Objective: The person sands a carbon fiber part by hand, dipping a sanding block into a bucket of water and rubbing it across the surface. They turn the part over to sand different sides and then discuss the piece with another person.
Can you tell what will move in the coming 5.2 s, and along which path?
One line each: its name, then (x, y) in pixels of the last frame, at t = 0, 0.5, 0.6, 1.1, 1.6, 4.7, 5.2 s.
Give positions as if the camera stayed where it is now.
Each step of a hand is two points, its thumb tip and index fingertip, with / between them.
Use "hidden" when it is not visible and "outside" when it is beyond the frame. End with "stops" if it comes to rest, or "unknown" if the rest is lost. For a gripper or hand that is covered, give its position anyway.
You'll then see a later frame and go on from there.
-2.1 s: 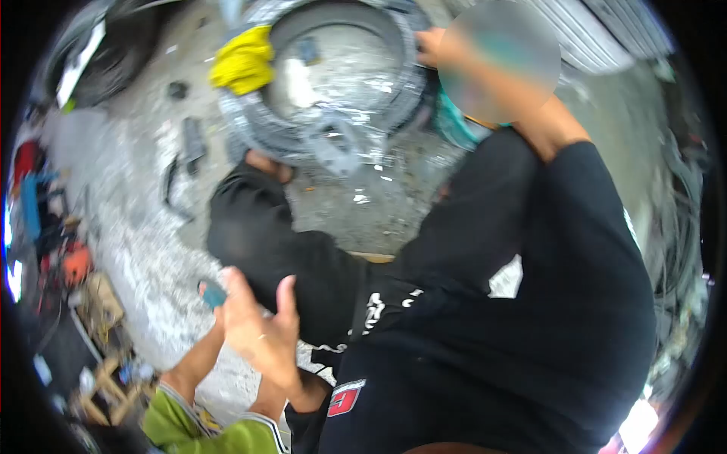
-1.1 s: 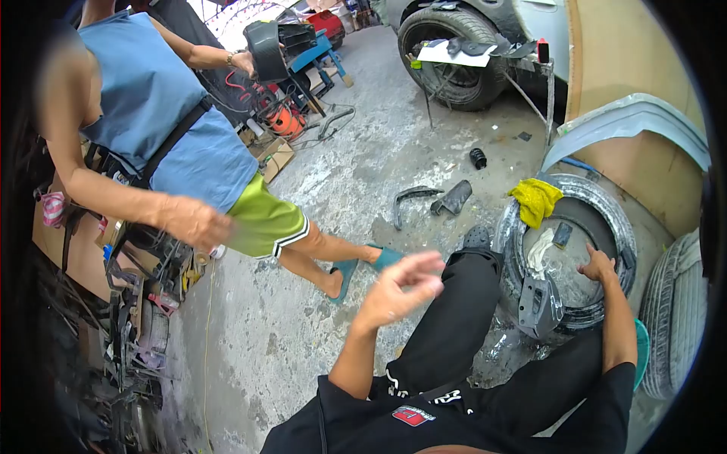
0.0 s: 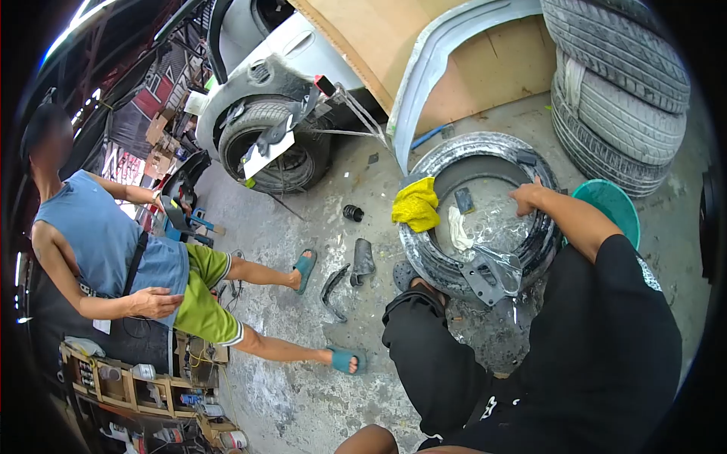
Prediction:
carbon fiber part: (493, 276) (493, 276) (493, 276) (493, 276) (493, 276) (506, 282) (505, 284)
left hand: outside outside outside outside/(440, 450) (508, 343)/(511, 308) (504, 253)/(479, 246) unknown

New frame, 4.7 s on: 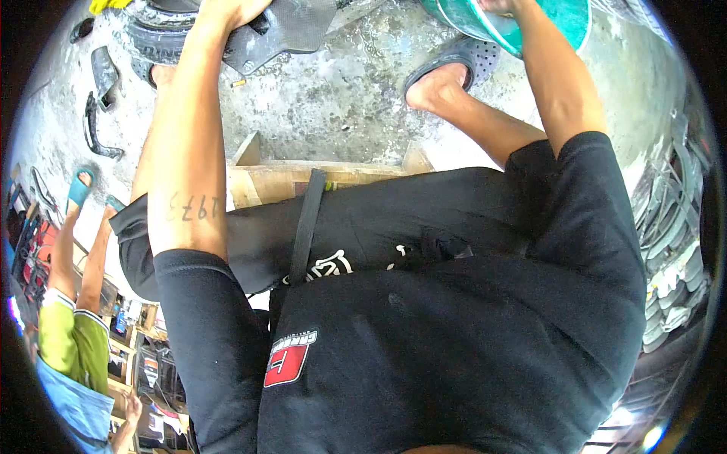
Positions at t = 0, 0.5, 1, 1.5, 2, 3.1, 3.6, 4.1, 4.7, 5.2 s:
carbon fiber part: (278, 31) (279, 29) (280, 28) (281, 27) (243, 5) (230, 6) outside (238, 10) (279, 26) (295, 34)
black sandpaper sheet: hidden hidden hidden (340, 59) (379, 96) (392, 74) (385, 79) (376, 92) (330, 46) (341, 60)

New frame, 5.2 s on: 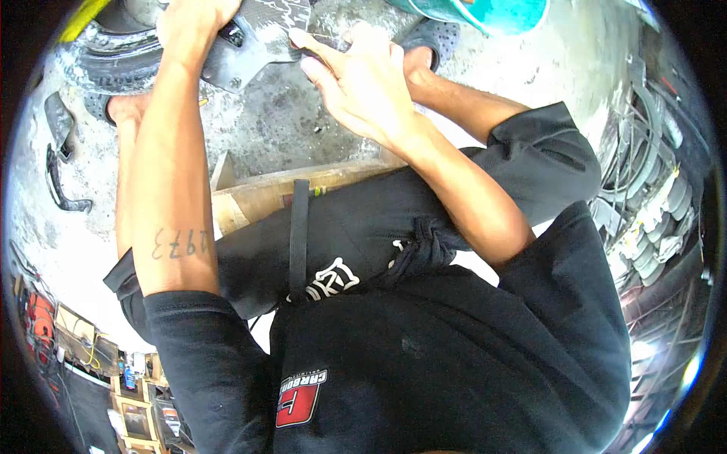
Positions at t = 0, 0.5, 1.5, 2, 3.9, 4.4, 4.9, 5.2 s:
carbon fiber part: (257, 40) (247, 47) (251, 40) (255, 31) hidden hidden (200, 26) (203, 25)
black sandpaper sheet: (318, 57) hidden hidden (301, 43) hidden hidden hidden hidden
right hand: (295, 62)/(287, 36) (284, 41)/(287, 19) (286, 44)/(274, 21) (291, 51)/(285, 25) unknown

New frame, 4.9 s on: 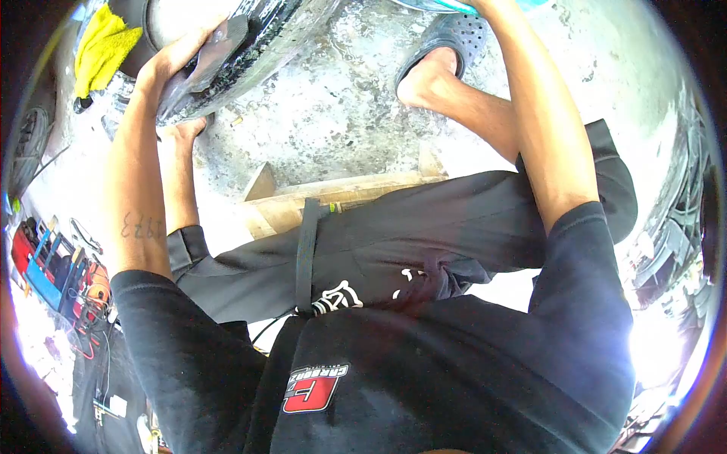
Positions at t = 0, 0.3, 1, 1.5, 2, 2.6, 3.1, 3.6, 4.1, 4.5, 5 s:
carbon fiber part: (207, 66) (210, 64) (217, 57) (231, 64) (203, 67) stops
black sandpaper sheet: hidden hidden hidden hidden (222, 104) (195, 161) (173, 162) (107, 147) (96, 214) (205, 178) (145, 179)
thin brown wooden stick: hidden hidden hidden hidden hidden outside outside (137, 99) (153, 137) (193, 156) (245, 180)
left hand: (221, 19)/(225, 26) (220, 18)/(225, 18) (225, 19)/(231, 18) (203, 26)/(184, 10) (194, 90)/(197, 69) (171, 194)/(167, 180) (156, 204)/(148, 185) (106, 198)/(97, 169) (111, 274)/(93, 234) (180, 228)/(97, 234) (156, 196)/(129, 194)
right hand: outside outside outside outside (251, 108)/(174, 85) outside outside (191, 88)/(154, 50) (184, 156)/(171, 112) (244, 164)/(207, 206) (220, 160)/(214, 187)

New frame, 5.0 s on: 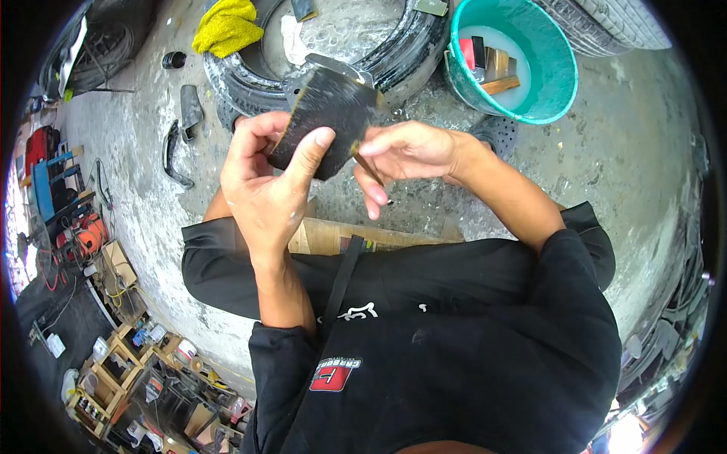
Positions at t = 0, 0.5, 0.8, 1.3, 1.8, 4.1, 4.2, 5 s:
carbon fiber part: (341, 70) (341, 70) (341, 70) (341, 70) (341, 70) hidden (322, 100) (325, 85)
black sandpaper sheet: (324, 120) (310, 107) (315, 115) (319, 130) (320, 126) hidden hidden (380, 147)
thin brown wooden stick: (366, 166) (355, 131) hidden hidden hidden hidden hidden (396, 159)
left hand: (327, 134)/(298, 123) (288, 126)/(262, 93) (292, 125)/(273, 106) (281, 132)/(270, 113) (286, 145)/(260, 128) unknown
right hand: (360, 145)/(337, 163) (348, 129)/(352, 151) (341, 136)/(366, 166) (341, 148)/(380, 174) (333, 180)/(363, 176) unknown

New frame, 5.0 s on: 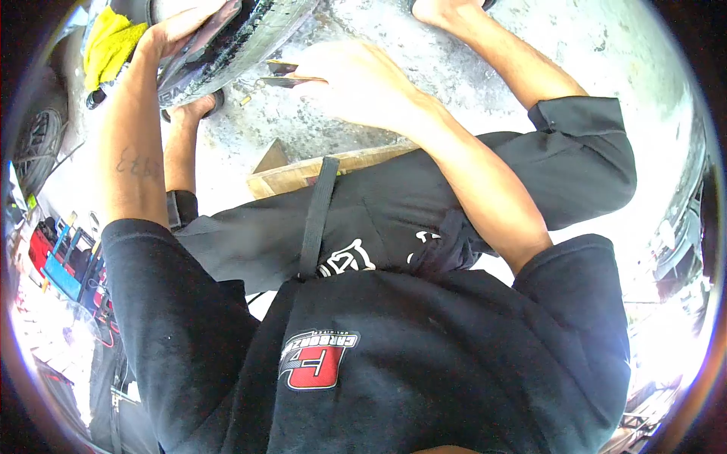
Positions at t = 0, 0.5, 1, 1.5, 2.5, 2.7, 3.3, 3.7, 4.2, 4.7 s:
carbon fiber part: (199, 43) (245, 43) (254, 44) (269, 43) (259, 49) (259, 47) (261, 51) (252, 61) (259, 61) (262, 57)
black sandpaper sheet: (282, 75) (302, 31) (276, 27) (279, 33) (269, 19) (270, 30) (266, 45) (249, 38) (249, 40) (263, 39)
left hand: outside/(237, 26) outside/(207, 15) (227, 5)/(200, 16) (234, 6)/(201, 17) (235, 6)/(211, 11) (235, 5)/(206, 8) (235, 2)/(211, 21) (235, 1)/(213, 15) (242, 5)/(208, 14) (240, 7)/(204, 12)
right hand: (302, 90)/(294, 79) (304, 52)/(302, 35) (288, 53)/(271, 38) (299, 43)/(268, 29) (293, 35)/(259, 29) (285, 47)/(258, 35) (288, 57)/(261, 36) (273, 52)/(245, 33) (274, 47)/(246, 32) (283, 49)/(261, 33)

